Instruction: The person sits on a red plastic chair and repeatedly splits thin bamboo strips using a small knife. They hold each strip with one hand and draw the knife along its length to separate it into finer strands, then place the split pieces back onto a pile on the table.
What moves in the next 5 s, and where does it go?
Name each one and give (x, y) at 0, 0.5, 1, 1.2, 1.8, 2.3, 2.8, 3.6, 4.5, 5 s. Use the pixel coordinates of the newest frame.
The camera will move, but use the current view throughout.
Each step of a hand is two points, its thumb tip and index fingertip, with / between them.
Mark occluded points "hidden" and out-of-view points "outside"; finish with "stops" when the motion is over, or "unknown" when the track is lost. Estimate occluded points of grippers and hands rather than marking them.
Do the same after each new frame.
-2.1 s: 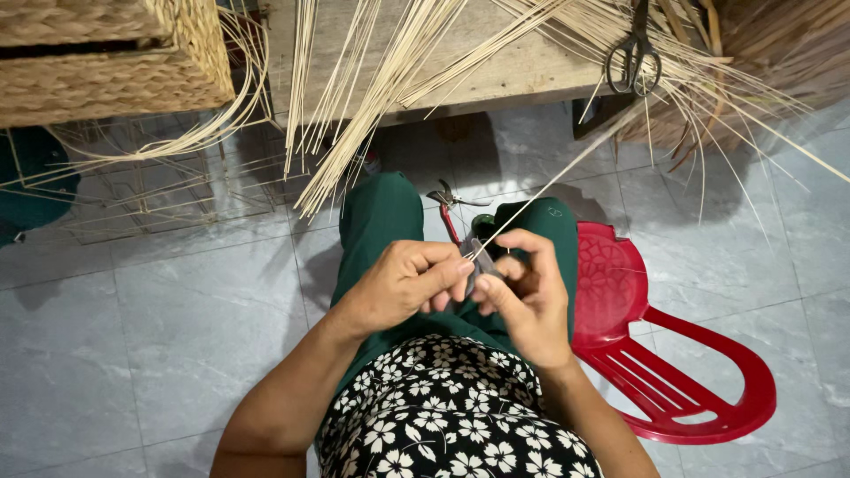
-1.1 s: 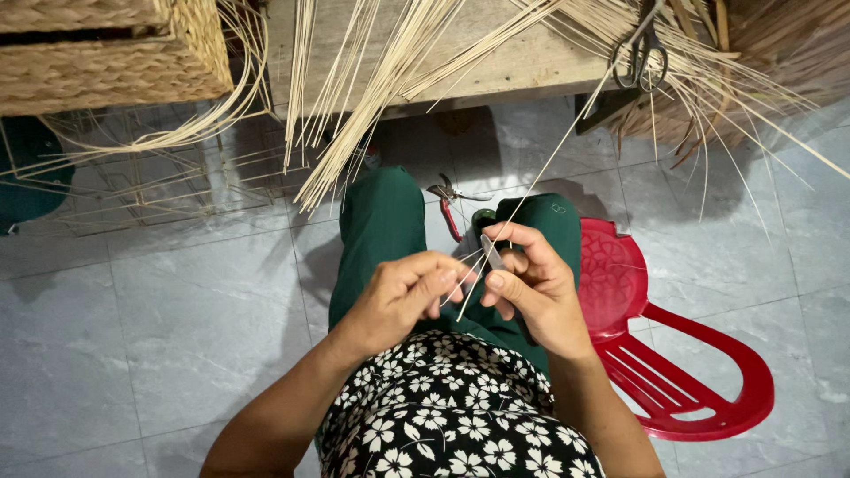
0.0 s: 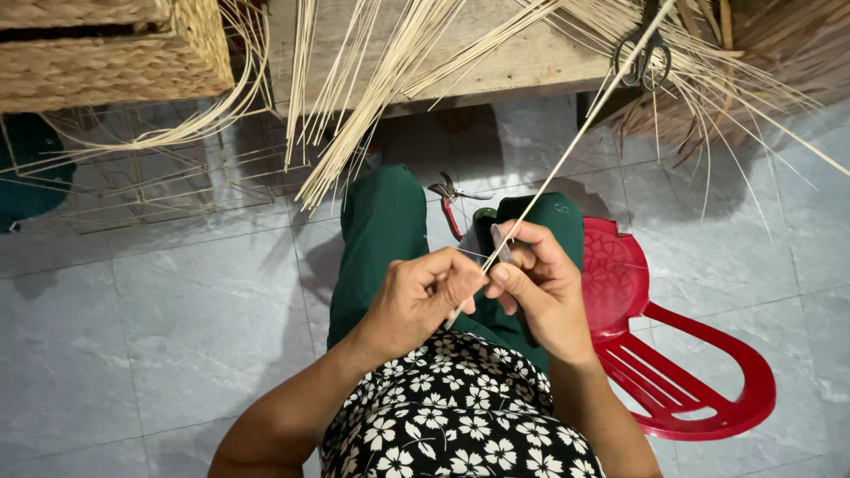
small black-handled knife: (506, 258) (558, 261) (609, 237) (653, 230) (466, 268) (560, 257) (644, 270) (498, 262) (507, 260) (501, 268)
thin bamboo strip: (558, 166) (555, 207) (515, 229) (491, 198) (546, 161) (533, 185) (500, 140) (523, 180) (542, 183) (539, 180)
left hand: (474, 275)/(476, 285) (441, 293)/(438, 301) (371, 315)/(369, 325) (362, 296)/(364, 305) (440, 247)/(442, 232) (428, 254)/(430, 255) (387, 263)/(394, 261) (431, 273)/(432, 272) (423, 252)/(431, 257) (430, 255)/(433, 255)
right hand: (498, 268)/(499, 231) (552, 226)/(551, 200) (619, 180)/(622, 160) (682, 165)/(689, 146) (467, 278)/(464, 217) (560, 221)/(576, 177) (687, 198)/(679, 190) (479, 223)/(476, 234) (484, 220)/(483, 234) (495, 228)/(477, 205)

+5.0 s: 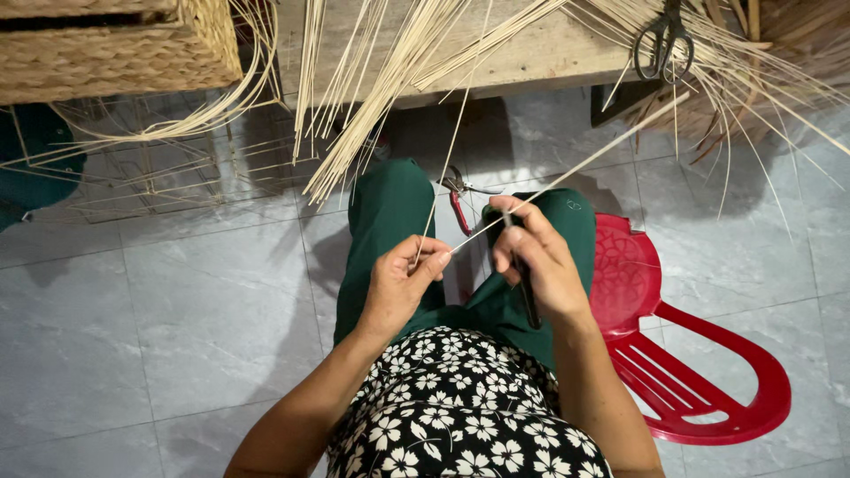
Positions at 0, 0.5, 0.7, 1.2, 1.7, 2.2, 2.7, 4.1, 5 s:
small black-handled knife: (519, 270) (499, 241) (503, 235) (510, 240) (553, 253) (626, 253) (556, 256) (606, 260) (527, 244)
thin bamboo strip: (560, 179) (567, 181) (561, 182) (563, 190) (550, 203) (527, 201) (539, 204) (522, 181) (535, 179)
left hand: (446, 255)/(449, 255) (442, 262)/(441, 261) (439, 267)/(438, 265) (432, 270)/(431, 269) (425, 274)/(422, 271) (408, 270)/(408, 270) (417, 272)/(416, 271) (412, 257)/(412, 259) (419, 257)/(426, 266)
right hand: (514, 228)/(495, 205) (497, 240)/(486, 222) (503, 235)/(492, 220) (512, 237)/(501, 220) (547, 217)/(535, 208) (648, 184)/(647, 154) (551, 215)/(537, 203) (629, 190)/(633, 155) (517, 215)/(503, 199)

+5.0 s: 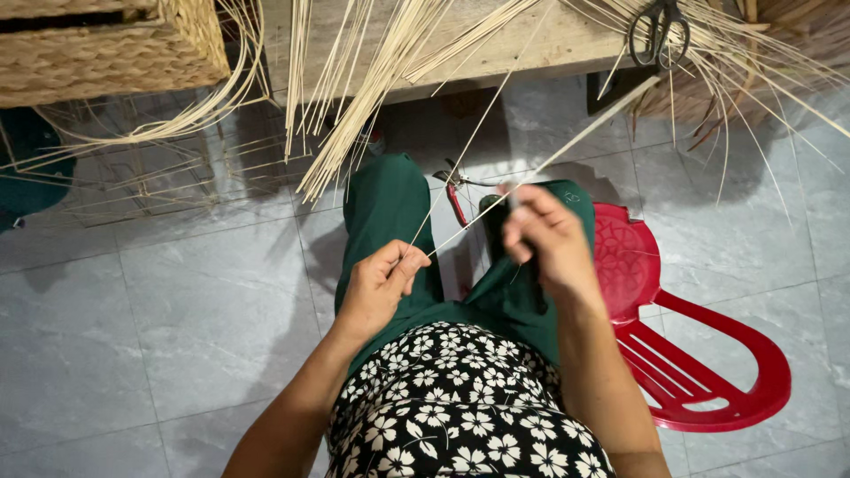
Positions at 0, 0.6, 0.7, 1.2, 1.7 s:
small black-handled knife: (527, 239) (521, 258) (520, 253) (483, 239) (576, 224)
thin bamboo strip: (534, 173) (490, 183) (491, 181) (520, 178) (516, 209)
left hand: (418, 254)/(425, 263) (424, 249)/(435, 255) (423, 247)/(437, 253) (435, 263)/(445, 268) (413, 280)/(427, 286)
right hand: (516, 210)/(502, 193) (503, 221)/(489, 200) (508, 221)/(493, 205) (477, 234)/(463, 218) (582, 170)/(580, 144)

